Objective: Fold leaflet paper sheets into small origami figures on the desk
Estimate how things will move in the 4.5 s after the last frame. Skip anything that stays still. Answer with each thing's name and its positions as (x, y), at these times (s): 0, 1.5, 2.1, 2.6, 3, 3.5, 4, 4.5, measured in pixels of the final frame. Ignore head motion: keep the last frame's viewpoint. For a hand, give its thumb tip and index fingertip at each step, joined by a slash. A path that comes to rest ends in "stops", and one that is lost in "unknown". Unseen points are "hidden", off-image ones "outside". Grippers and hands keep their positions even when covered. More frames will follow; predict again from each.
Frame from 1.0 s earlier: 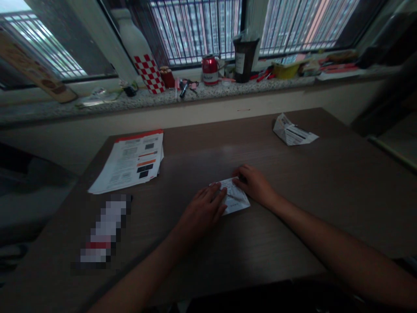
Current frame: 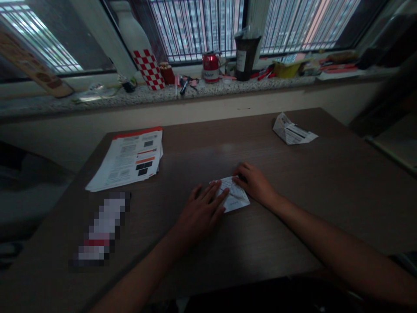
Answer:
left hand: (223, 208)/(230, 191) (225, 202)/(225, 190) (221, 193)/(225, 184) (222, 196)/(225, 185) (222, 197)/(225, 185) (221, 197)/(227, 185) (221, 203)/(228, 192) (222, 202)/(228, 192)
right hand: (234, 178)/(233, 178) (236, 193)/(228, 180) (238, 199)/(229, 179) unknown

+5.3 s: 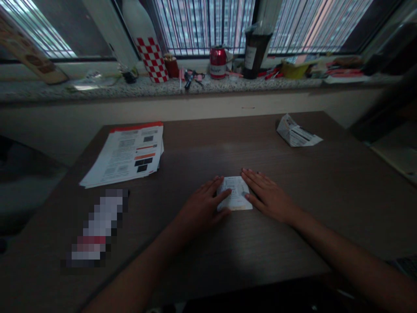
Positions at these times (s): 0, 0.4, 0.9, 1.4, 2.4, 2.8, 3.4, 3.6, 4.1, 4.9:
small folded leaflet paper: (235, 193) (234, 193) (233, 188) (233, 184) (228, 185) (227, 186) (228, 188) (228, 191) (230, 196) (229, 195)
left hand: (227, 211)/(231, 191) (224, 211)/(230, 191) (221, 202)/(223, 193) (217, 193)/(220, 187) (210, 186)/(211, 188) (210, 187)/(210, 187) (208, 188)/(211, 187) (208, 188)/(209, 190) (215, 195)/(222, 185) (213, 197)/(224, 191)
right hand: (246, 197)/(241, 174) (249, 193)/(240, 179) (253, 190)/(241, 180) (251, 185)/(246, 184) (243, 180)/(239, 178) (243, 181)/(241, 182) (245, 184)/(241, 182) (245, 184)/(240, 183) (245, 190)/(236, 188) (244, 200)/(234, 193)

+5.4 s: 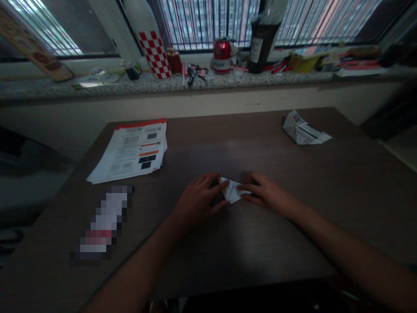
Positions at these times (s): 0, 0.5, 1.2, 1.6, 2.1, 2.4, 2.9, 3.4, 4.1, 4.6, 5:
left hand: (226, 201)/(229, 183) (223, 196)/(230, 184) (222, 196)/(231, 190) (221, 196)/(231, 191) (220, 197)/(230, 191) (220, 197)/(231, 191) (219, 197)/(233, 190) (220, 199)/(231, 191) (219, 199)/(232, 191) (222, 197)/(232, 192) (225, 197)/(231, 191)
right hand: (243, 197)/(237, 190) (243, 196)/(238, 192) (242, 189)/(231, 176) (241, 188)/(231, 175) (241, 188)/(230, 176) (241, 188)/(230, 176) (240, 174)/(232, 170) (235, 168)/(234, 169) (236, 171)/(234, 168) (241, 191)/(239, 180) (237, 184)/(235, 178)

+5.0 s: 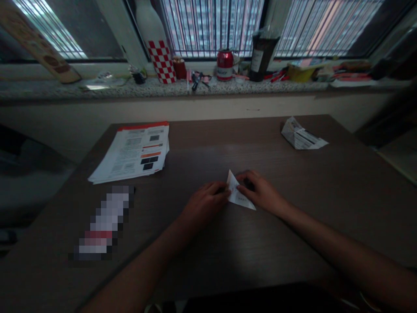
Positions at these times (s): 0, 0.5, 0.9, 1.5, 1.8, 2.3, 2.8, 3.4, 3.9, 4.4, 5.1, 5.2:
small folded leaflet paper: (238, 192) (237, 192) (235, 197) (235, 196) (235, 197) (236, 200) (237, 203) (240, 200) (241, 197) (240, 195) (236, 194) (236, 196)
left hand: (226, 199)/(232, 194) (225, 201)/(233, 193) (224, 186)/(223, 178) (223, 184)/(223, 183) (224, 186)/(224, 183) (229, 190)/(228, 193) (229, 192)/(229, 195) (229, 190)/(226, 196) (226, 187)/(227, 190) (223, 185)/(228, 188) (221, 188)/(221, 190) (221, 191)/(223, 192)
right hand: (238, 187)/(236, 181) (236, 187)/(234, 182) (235, 193)/(231, 187) (236, 190)/(233, 192) (237, 191)/(234, 192) (236, 196)/(233, 195) (236, 197)/(234, 197) (238, 193)/(236, 196) (240, 190)/(238, 193) (241, 188)/(239, 191) stops

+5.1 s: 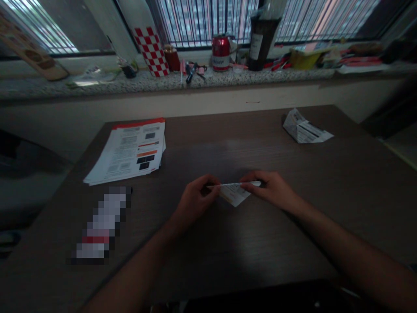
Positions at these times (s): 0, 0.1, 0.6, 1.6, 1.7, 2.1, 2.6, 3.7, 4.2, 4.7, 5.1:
small folded leaflet paper: (235, 192) (236, 194) (232, 198) (231, 204) (231, 204) (230, 201) (232, 204) (229, 206) (231, 198) (227, 179) (230, 179)
left hand: (219, 186)/(219, 189) (220, 190)/(222, 191) (227, 192)/(226, 195) (228, 194)/(228, 198) (228, 195)/(228, 197) (227, 193)/(226, 196) (230, 195)/(229, 196) (230, 195)/(230, 197) (226, 190)/(227, 189) (217, 181)/(217, 180) (220, 183)/(222, 182)
right hand: (242, 185)/(240, 185) (241, 187)/(239, 186) (237, 193)/(234, 191) (239, 192)/(236, 195) (240, 192)/(236, 195) (241, 185)/(235, 193) (237, 190)/(236, 193) (235, 193)/(233, 195) (242, 182)/(241, 190) (247, 172)/(245, 172) (239, 185)/(238, 186)

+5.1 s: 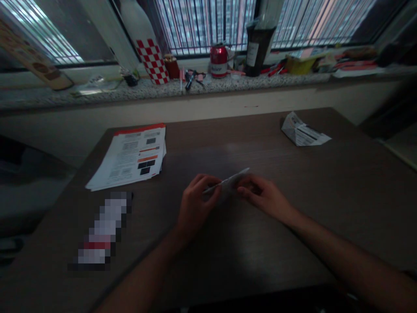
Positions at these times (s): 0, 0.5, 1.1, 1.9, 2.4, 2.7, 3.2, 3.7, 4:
small folded leaflet paper: (229, 183) (236, 181) (233, 191) (230, 192) (231, 194) (231, 193) (232, 193) stops
left hand: (220, 187)/(222, 186) (233, 194)/(231, 191) (235, 195)/(228, 188) (227, 192)/(225, 178) (219, 193)/(230, 184) (217, 196)/(230, 186) (220, 202)/(231, 197) (227, 205)/(231, 202) (232, 209)/(232, 199)
right hand: (238, 189)/(238, 189) (235, 194)/(234, 189) (234, 194)/(231, 192) (236, 194)/(232, 184) (242, 191)/(233, 183) (243, 191)/(232, 185) (243, 198)/(232, 190) (238, 202)/(233, 195) (237, 202)/(233, 195)

